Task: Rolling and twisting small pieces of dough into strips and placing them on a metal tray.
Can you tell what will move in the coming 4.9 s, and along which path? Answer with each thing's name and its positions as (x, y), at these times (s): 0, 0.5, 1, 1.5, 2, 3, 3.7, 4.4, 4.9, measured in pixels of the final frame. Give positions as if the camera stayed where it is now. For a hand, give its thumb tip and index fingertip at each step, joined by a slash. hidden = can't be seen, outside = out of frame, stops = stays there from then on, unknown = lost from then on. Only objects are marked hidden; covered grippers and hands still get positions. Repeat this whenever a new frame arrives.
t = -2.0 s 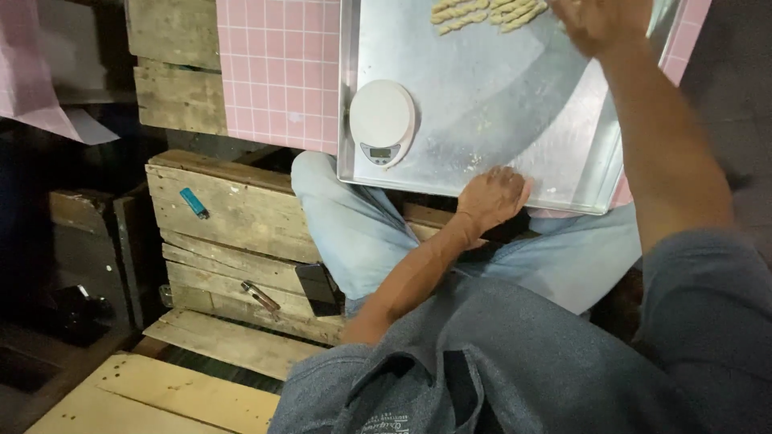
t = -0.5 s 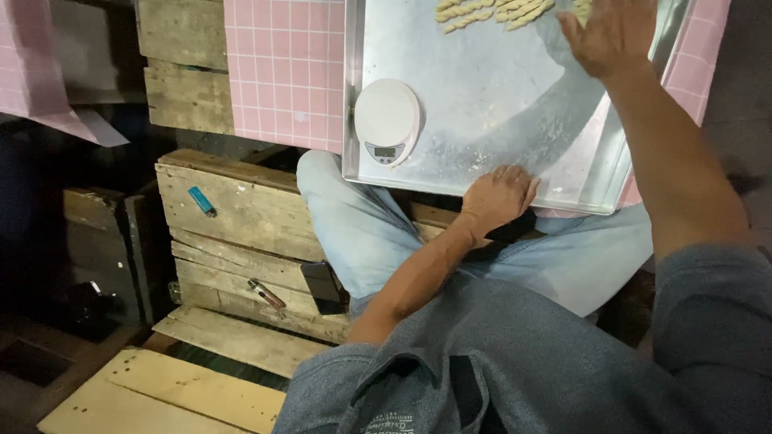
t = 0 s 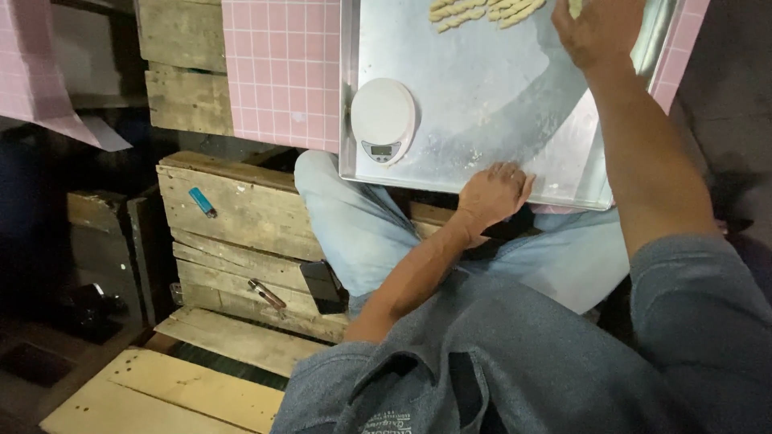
pale yellow dough lump: hidden hidden (589, 59) (494, 127) (505, 123) (529, 115) (541, 119) (528, 119) (532, 125)
left hand: (529, 176)/(516, 179) (529, 179)/(516, 179) (528, 175)/(514, 178) (516, 115)/(499, 120) (516, 136)/(524, 94) (497, 149)/(467, 114) (501, 177)/(483, 146) (499, 182)/(482, 157) (499, 185)/(483, 162)

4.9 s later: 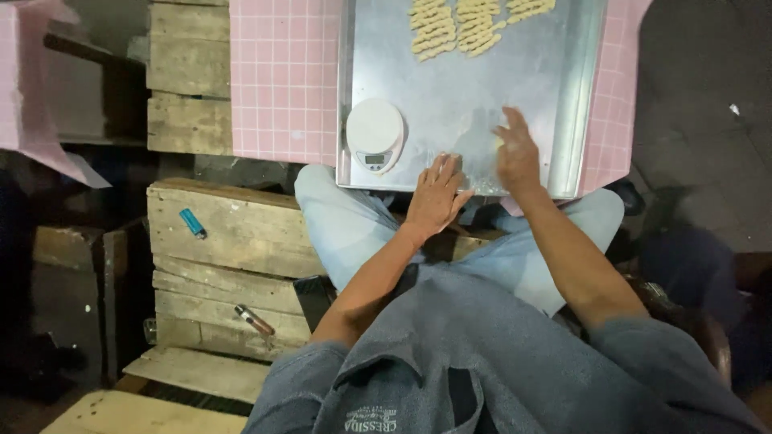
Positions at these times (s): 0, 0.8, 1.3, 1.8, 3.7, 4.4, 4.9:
pale yellow dough lump: (499, 141) hidden hidden hidden (480, 62) (478, 143) (450, 148)
left hand: (475, 193)/(460, 176) (474, 200)/(467, 191) (475, 196)/(464, 190) (477, 197)/(466, 194) (477, 201)/(463, 199) (463, 164)/(441, 146) (460, 134)/(456, 155)
right hand: (499, 137)/(498, 117) (477, 68)/(503, 34) (481, 90)/(491, 73) (465, 83)/(487, 43) (473, 54)/(482, 43) (502, 102)/(487, 125) (468, 121)/(456, 135)

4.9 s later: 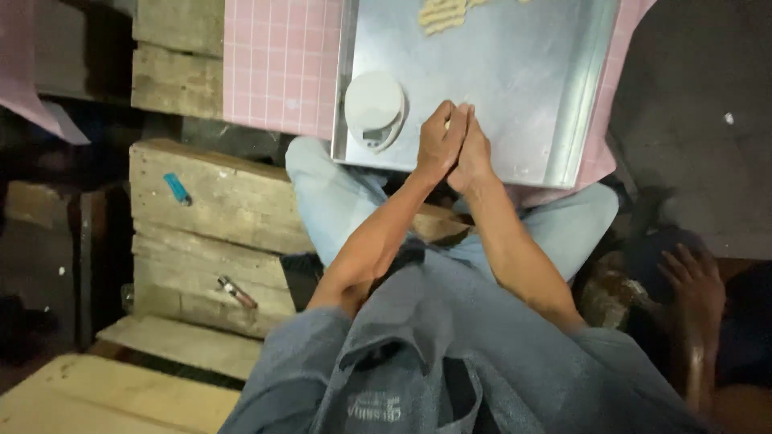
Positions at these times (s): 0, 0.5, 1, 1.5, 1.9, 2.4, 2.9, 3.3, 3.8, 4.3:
pale yellow dough lump: (451, 123) hidden hidden hidden hidden hidden hidden hidden (434, 13) (438, 21)
left hand: (463, 108)/(457, 131) (468, 106)/(478, 131) (444, 154)/(436, 135) (444, 178)/(436, 168) (445, 176)/(439, 167) (445, 172)/(440, 162) (447, 172)/(440, 163) (444, 169)/(440, 161) (446, 171)/(442, 164) (448, 172)/(444, 168)
right hand: (472, 95)/(457, 111) (483, 108)/(494, 90) (447, 108)/(457, 89) (421, 92)/(443, 56) (424, 69)/(443, 21) (412, 42)/outside (407, 21)/(443, 1) (416, 30)/(437, 8) (425, 10)/outside (429, 16)/outside

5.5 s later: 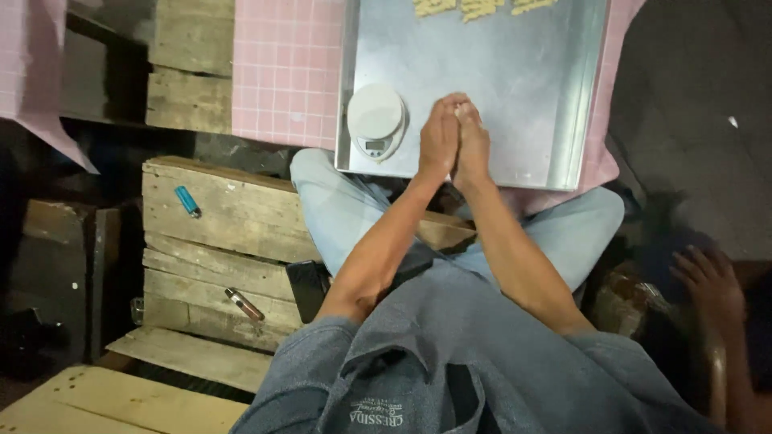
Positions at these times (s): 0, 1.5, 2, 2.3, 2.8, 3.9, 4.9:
pale yellow dough lump: (458, 110) (389, 186) (351, 177) (369, 161) (408, 130) (466, 132) (458, 125)
left hand: (455, 114)/(450, 99) (379, 158)/(389, 159) (346, 165)/(347, 145) (376, 147)/(371, 137) (421, 121)/(414, 112) (462, 118)/(454, 131) (461, 119)/(451, 110)
right hand: (457, 97)/(454, 103) (456, 173)/(471, 170) (464, 176)/(470, 166) (459, 168)/(469, 168) (438, 190)/(453, 177) (485, 116)/(466, 116) (493, 111)/(460, 113)

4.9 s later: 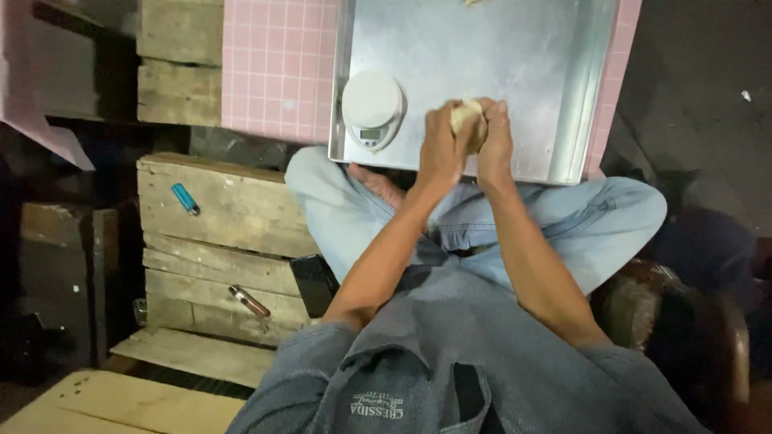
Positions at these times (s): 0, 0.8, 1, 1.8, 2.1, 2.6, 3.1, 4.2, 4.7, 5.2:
pale yellow dough lump: (467, 118) (474, 133) (461, 130) (461, 151) (459, 140) (436, 97) (443, 96) (422, 95) (431, 98) (431, 98)
small dough piece: hidden hidden hidden hidden hidden hidden hidden (459, 117) (459, 126) (459, 135)
left hand: (471, 113)/(459, 101) (496, 135)/(482, 110) (484, 124)/(479, 122) (458, 122)/(470, 134) (470, 138)/(457, 114) (441, 97)/(440, 69) (443, 115)/(439, 79) (449, 129)/(446, 92) (370, 93)/(369, 83) (456, 138)/(448, 128)
right hand: (505, 103)/(469, 106) (498, 102)/(473, 110) (510, 112)/(474, 115) (476, 106)/(435, 102) (482, 115)/(462, 129) (501, 122)/(479, 125) (463, 118)/(472, 98) (468, 121)/(467, 112) (463, 140)/(461, 133) (458, 147)/(466, 137)

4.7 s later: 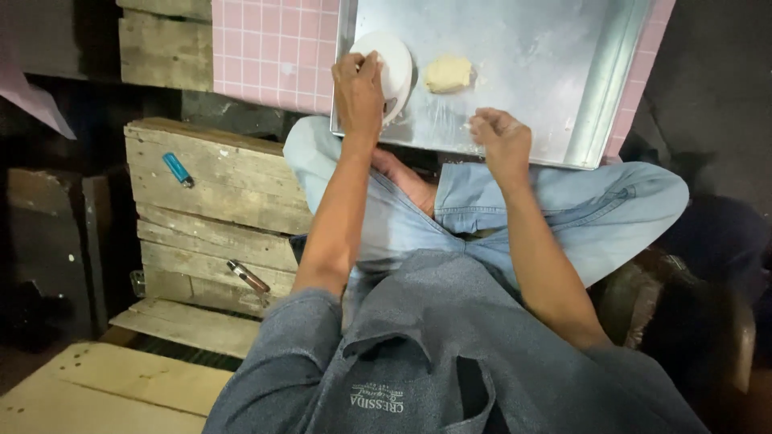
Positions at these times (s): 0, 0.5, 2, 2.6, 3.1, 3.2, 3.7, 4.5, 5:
left hand: (380, 67)/(379, 55) (471, 119)/(463, 108) (465, 122)/(474, 118) (464, 120)/(469, 114) (460, 114)/(467, 125) (463, 105)/(468, 129) (464, 123)/(465, 119) (485, 127)/(485, 113) (513, 112)/(490, 64)
right hand: (480, 122)/(477, 114) (473, 129)/(482, 118) (471, 125)/(474, 120) (473, 125)/(475, 118) (470, 122)/(472, 115) (470, 126)/(474, 118) (473, 124)/(477, 118) (518, 96)/(510, 77) (532, 82)/(535, 54)

